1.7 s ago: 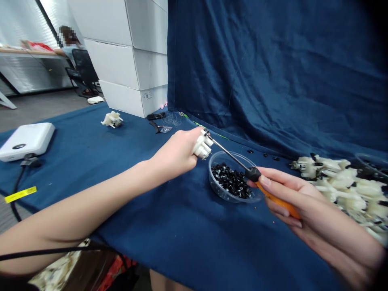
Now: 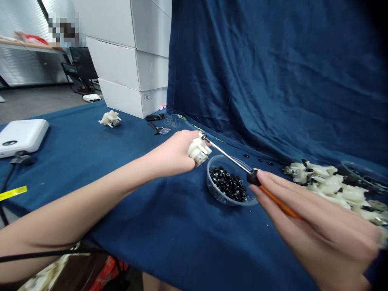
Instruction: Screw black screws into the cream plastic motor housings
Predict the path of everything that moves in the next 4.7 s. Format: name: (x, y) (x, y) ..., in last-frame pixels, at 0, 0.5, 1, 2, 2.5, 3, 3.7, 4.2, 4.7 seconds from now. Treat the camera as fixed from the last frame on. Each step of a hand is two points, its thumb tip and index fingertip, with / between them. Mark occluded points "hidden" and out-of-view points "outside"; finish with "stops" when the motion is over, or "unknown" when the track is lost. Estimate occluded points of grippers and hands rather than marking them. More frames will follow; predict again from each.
orange and black screwdriver: (253, 177) (249, 175) (251, 178) (253, 184) (264, 179) (263, 181) (262, 183) (278, 172) (274, 182)
cream plastic motor housing: (199, 150) (200, 147) (200, 142) (201, 146) (204, 150) (204, 147) (204, 150) (209, 154) (186, 172)
small black screw fitting: (204, 137) (205, 135) (207, 128) (202, 131) (205, 131) (207, 130) (209, 138) (215, 134) (208, 141)
left hand: (196, 164)/(207, 154) (191, 158)/(209, 147) (190, 151)/(214, 135) (198, 154)/(217, 132) (205, 160)/(216, 144) (196, 155)/(218, 137) (194, 157)/(212, 149) (208, 183)/(217, 150) (168, 193)/(205, 168)
right hand: (260, 196)/(257, 175) (250, 183)/(252, 171) (258, 177)/(242, 171) (256, 197)/(250, 180) (279, 203)/(267, 180) unknown

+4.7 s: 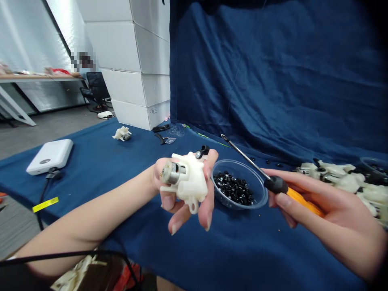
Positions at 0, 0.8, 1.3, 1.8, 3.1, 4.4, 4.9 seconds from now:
orange and black screwdriver: (275, 184) (265, 178) (262, 183) (260, 184) (283, 189) (287, 194) (285, 195)
cream plastic motor housing: (187, 179) (210, 157) (208, 158) (208, 158) (236, 208) hidden hidden
small black screw fitting: (204, 150) (210, 140) (209, 144) (209, 145) (250, 192) (255, 201) (252, 202)
left hand: (172, 197)/(204, 174) (216, 178)/(217, 150) (209, 167)/(214, 154) (206, 168)/(213, 153) (237, 244)/(260, 210) unknown
right hand: (273, 198)/(261, 172) (273, 189)/(267, 166) (267, 196)/(260, 168) (261, 194)/(250, 177) (253, 192)/(245, 186) (260, 201)/(244, 196) (259, 204)/(243, 202)

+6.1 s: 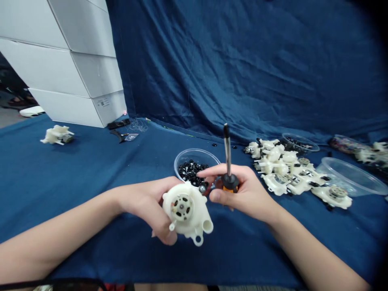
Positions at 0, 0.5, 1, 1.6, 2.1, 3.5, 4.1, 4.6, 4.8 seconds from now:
orange and black screwdriver: (229, 178) (249, 147) (244, 157) (265, 147) (321, 145) (232, 147) (235, 143) (224, 147) (224, 149)
cream plastic motor housing: (187, 211) (145, 129) (192, 151) (228, 138) hidden hidden hidden hidden hidden
cream plastic motor housing: (58, 135) (58, 135) (58, 135) (58, 135) (58, 135) hidden (157, 137) (155, 149) (157, 151)
small black screw fitting: (203, 188) (198, 159) (194, 130) (238, 119) hidden hidden hidden hidden hidden
left hand: (166, 248)/(186, 234) (159, 138)/(158, 131) (197, 170)/(192, 143) (183, 157)/(183, 136) (175, 154)/(176, 151) unknown
right hand: (207, 195)/(201, 178) (232, 142)/(231, 147) (221, 157)/(215, 140) (241, 143)/(235, 138) (308, 143)/(315, 145) (227, 146)/(232, 144) (228, 149)/(232, 146) (219, 151)/(223, 147) (218, 150)/(221, 146)

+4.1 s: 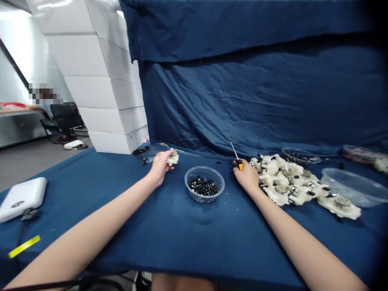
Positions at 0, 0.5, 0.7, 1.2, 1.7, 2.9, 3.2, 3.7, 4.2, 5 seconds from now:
orange and black screwdriver: (238, 160) (229, 164) (229, 165) (239, 159) (227, 171) (224, 172) (224, 174) (223, 179) (223, 180) (216, 185)
cream plastic motor housing: (173, 158) (167, 168) (169, 169) (182, 164) (181, 168) (186, 176) (190, 179) (190, 181) (195, 185) (196, 193)
small black screw fitting: hidden hidden hidden hidden (214, 172) (211, 174) (211, 176) (210, 179) (209, 180) hidden
left hand: (173, 150)/(172, 154) (174, 158)/(172, 162) (176, 159)/(174, 162) (186, 163)/(186, 158) (186, 159)/(190, 162) (199, 181)/(193, 166) (203, 189)/(201, 169) (206, 193)/(202, 174) (201, 200)/(206, 181) (208, 184)/(206, 189)
right hand: (232, 165)/(236, 162) (225, 167)/(229, 164) (224, 166)/(227, 163) (225, 159)/(230, 161) (213, 172)/(213, 170) (210, 174)/(211, 174) (210, 177)/(209, 174) (208, 181)/(207, 178) (209, 182)/(207, 178) (209, 183)/(203, 182)

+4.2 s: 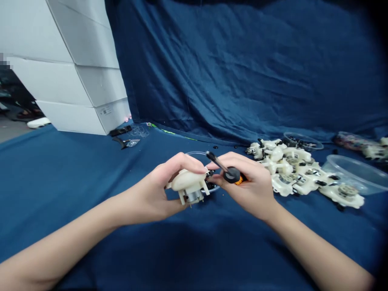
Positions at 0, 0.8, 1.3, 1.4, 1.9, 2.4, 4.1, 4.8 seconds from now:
orange and black screwdriver: (230, 174) (223, 183) (218, 184) (217, 184) (222, 158) hidden (212, 181) (206, 163)
cream plastic motor housing: (190, 184) (189, 199) (188, 203) (187, 203) (160, 165) (156, 164) (163, 167) (155, 159)
small black screw fitting: (210, 174) hidden hidden hidden (165, 144) (162, 145) (164, 149) (166, 146)
left hand: (198, 204)/(205, 176) (209, 180)/(204, 186) (210, 176)/(198, 186) (211, 176)/(197, 185) (165, 142)/(168, 151) (161, 141)/(163, 148) (163, 146)/(165, 152) (176, 158)/(174, 145)
right hand: (208, 177)/(207, 172) (210, 178)/(203, 179) (205, 182)/(200, 181) (204, 182)/(198, 179) (217, 164)/(214, 136) unknown

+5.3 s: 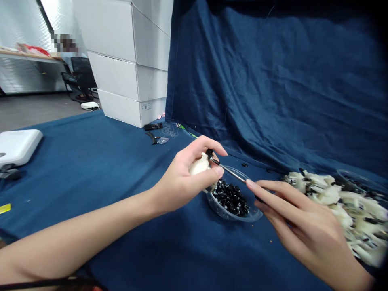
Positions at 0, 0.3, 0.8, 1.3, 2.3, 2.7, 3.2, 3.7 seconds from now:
orange and black screwdriver: (249, 184) (250, 184) (249, 186) (251, 185) (253, 187) (253, 188) (260, 199) (269, 214)
cream plastic motor housing: (201, 167) (200, 167) (201, 167) (201, 167) (202, 169) (202, 169) (204, 171) (205, 180)
small black screw fitting: (210, 154) (209, 154) (210, 156) (211, 156) (210, 156) (211, 156) (212, 158) (215, 167)
left hand: (230, 171)/(224, 158) (230, 170)/(225, 159) (231, 172)/(228, 165) (232, 177)/(231, 162) (230, 182)/(236, 156) (230, 180)/(233, 155) (229, 188)/(242, 157) (225, 198)/(253, 167)
right hand: (265, 201)/(245, 183) (266, 201)/(246, 183) (265, 203)/(244, 184) (267, 203)/(246, 184) (267, 202)/(248, 186) (266, 203)/(250, 187) (266, 208)/(248, 189) (272, 218)/(248, 197)

